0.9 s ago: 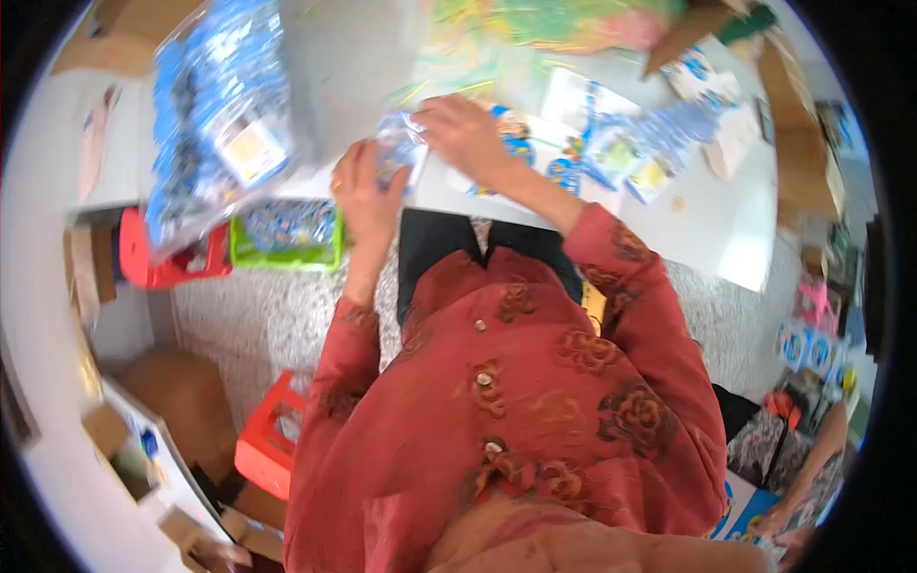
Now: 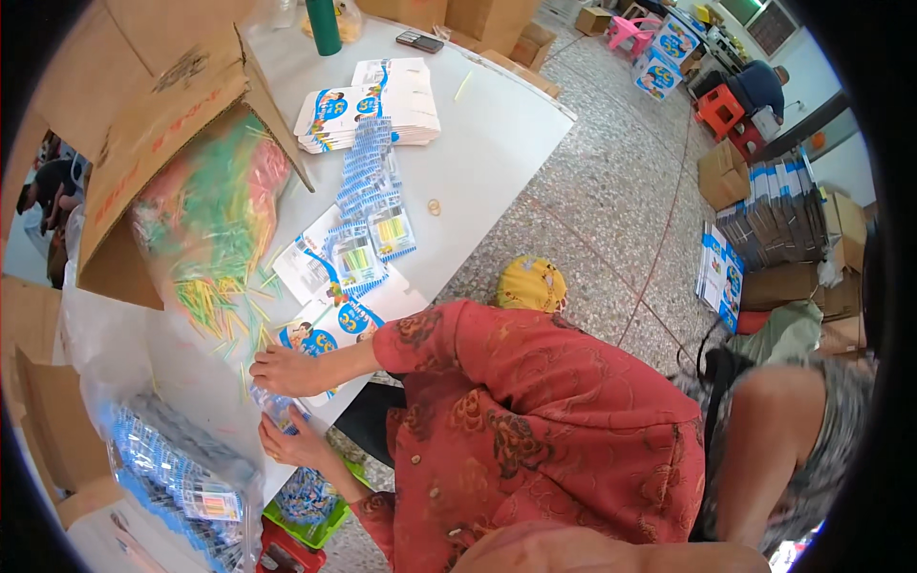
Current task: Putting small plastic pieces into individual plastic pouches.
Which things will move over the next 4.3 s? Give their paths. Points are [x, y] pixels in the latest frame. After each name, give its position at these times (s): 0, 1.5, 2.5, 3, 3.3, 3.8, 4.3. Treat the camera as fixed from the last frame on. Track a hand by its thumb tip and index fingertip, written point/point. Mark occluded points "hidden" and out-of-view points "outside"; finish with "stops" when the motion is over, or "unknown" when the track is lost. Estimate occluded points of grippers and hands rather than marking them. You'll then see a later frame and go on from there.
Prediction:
small blue-and-white plastic pouch: [278, 407] [273, 389] [271, 356] [302, 405] [308, 407] [308, 422] [323, 419]
left hand: [286, 407]/[261, 415] [269, 402]/[271, 401] [266, 418]/[257, 423] [302, 414]/[306, 409] [316, 415]/[318, 415] [323, 415]/[324, 428] [330, 410]/[326, 419]
right hand: [270, 388]/[267, 383] [266, 380]/[263, 371] [272, 340]/[277, 334] [289, 396]/[298, 386] [297, 407]/[297, 396] [313, 413]/[284, 416] [328, 419]/[319, 414]

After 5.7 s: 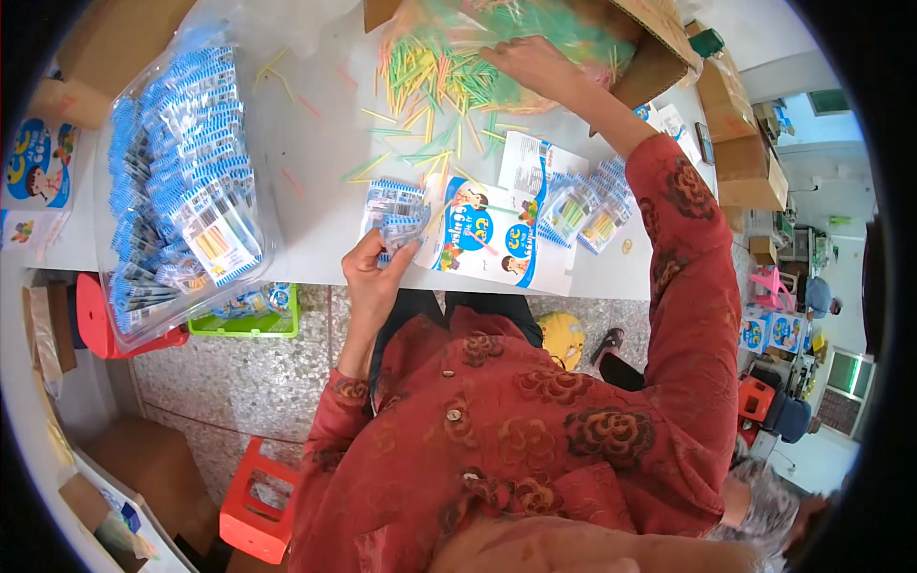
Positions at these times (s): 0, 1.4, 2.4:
small blue-and-white plastic pouch: [401, 233] [410, 223] [430, 207]
left hand: [411, 245]/[409, 238] [417, 243]/[414, 224] [430, 223]/[420, 225]
right hand: [506, 66]/[484, 54] [483, 61]/[474, 47] [486, 170]/[479, 161]

